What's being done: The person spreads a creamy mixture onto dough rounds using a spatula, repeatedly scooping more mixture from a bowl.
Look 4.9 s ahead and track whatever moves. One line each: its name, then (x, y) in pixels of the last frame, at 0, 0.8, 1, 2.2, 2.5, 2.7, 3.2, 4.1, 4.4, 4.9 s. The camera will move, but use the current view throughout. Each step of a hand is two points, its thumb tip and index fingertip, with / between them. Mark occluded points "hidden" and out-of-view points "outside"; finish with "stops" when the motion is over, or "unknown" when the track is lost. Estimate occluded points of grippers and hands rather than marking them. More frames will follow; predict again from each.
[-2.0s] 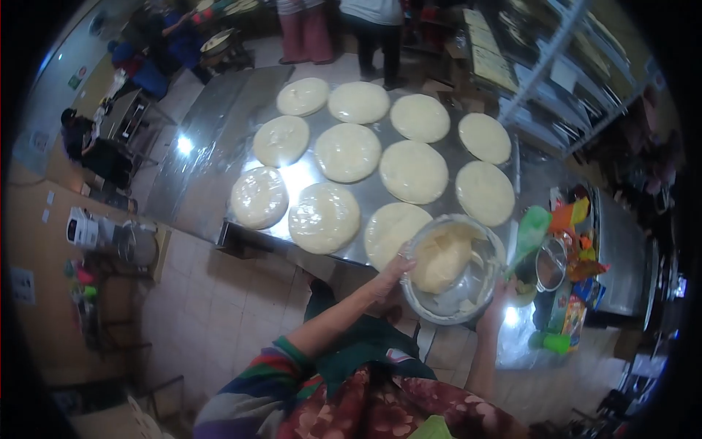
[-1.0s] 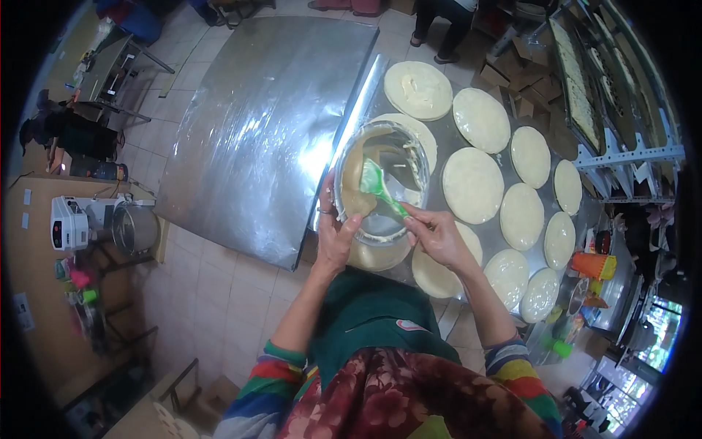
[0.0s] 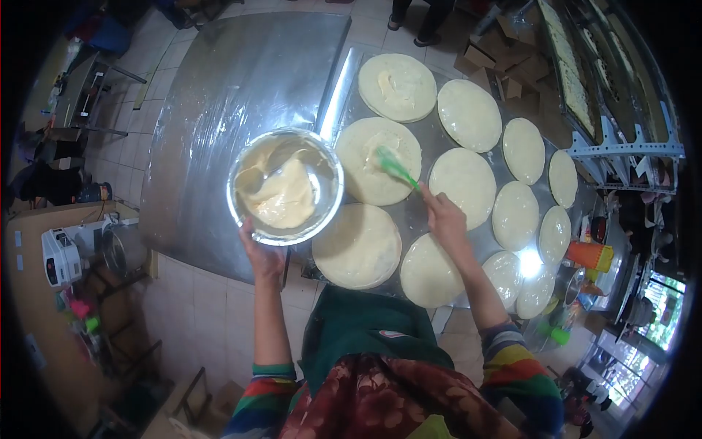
metal bowl of creamy mixture: (285, 187) (327, 182) (346, 191) (343, 163) (339, 166) (340, 167) (413, 191) (553, 340) (542, 339) (549, 337)
green spatula: (401, 172) (387, 171) (367, 194) (425, 86) (431, 105) (440, 102) (437, 244) (542, 392) (519, 408) (517, 393)
left hand: (244, 219)/(259, 203) (284, 213)/(292, 193) (322, 217)/(296, 179) (293, 188)/(313, 173) (289, 192)/(309, 179) (291, 192)/(310, 178) (342, 198)/(362, 182) (551, 323)/(546, 321) (542, 329)/(539, 321) (545, 330)/(537, 323)
right hand: (428, 203)/(426, 183) (432, 209)/(418, 186) (399, 221)/(384, 199) (437, 122)/(438, 100) (434, 117)/(431, 106) (448, 113)/(437, 108) (482, 283)/(478, 257) (530, 408)/(531, 401) (506, 420)/(505, 415) (500, 406)/(499, 403)

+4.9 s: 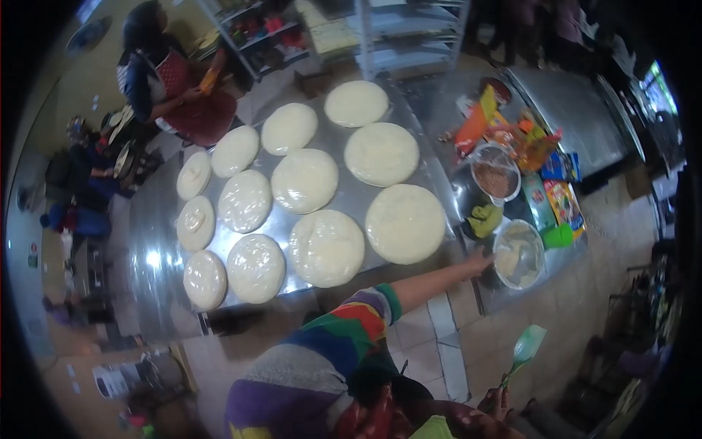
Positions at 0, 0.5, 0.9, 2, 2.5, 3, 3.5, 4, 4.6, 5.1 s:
green spatula: (520, 358) (392, 249) (214, 220) (174, 234) (172, 243) (189, 320) (215, 266) (223, 336) (241, 309) (220, 249)
pale dough round: (195, 223) (195, 223) (190, 225) (185, 228) (204, 249) (217, 272) (224, 278) (218, 282) (214, 277) (213, 276)
left hand: (494, 251)/(485, 251) (222, 231)/(242, 236) (168, 236)/(178, 238) (164, 236)/(173, 222) (175, 265)/(184, 247) (188, 293)/(199, 273) (194, 298)/(206, 277) (190, 298)/(200, 277) (190, 297)/(200, 273) (187, 304)/(196, 278)
right hand: (498, 389)/(495, 385) (394, 283)/(397, 266) (227, 239)/(225, 226) (187, 250)/(180, 236) (200, 262)/(178, 246) (216, 317)/(197, 308) (252, 299)/(232, 285) (260, 343)/(235, 334) (274, 324)/(255, 314) (252, 293)/(239, 274)

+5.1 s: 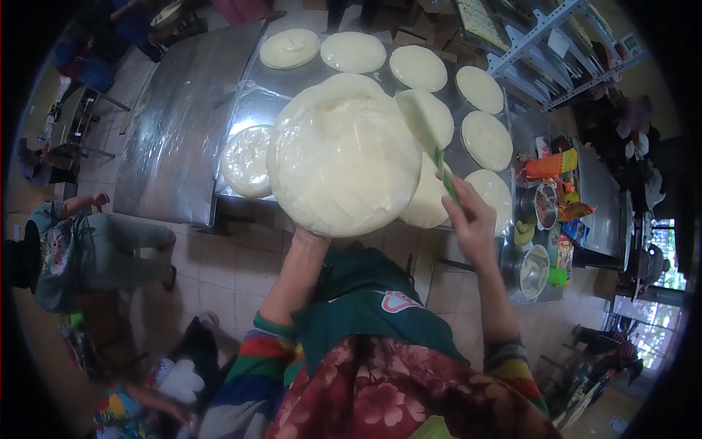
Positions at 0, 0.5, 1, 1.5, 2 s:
green spatula: (429, 140) (421, 125) (373, 195) (342, 240) (332, 245)
left hand: (296, 177)/(327, 151) (276, 187)/(317, 152) unknown
right hand: (443, 202)/(442, 177) (426, 198)/(424, 174) (411, 245)/(404, 217) (373, 265)/(365, 244) (391, 264)/(379, 244)

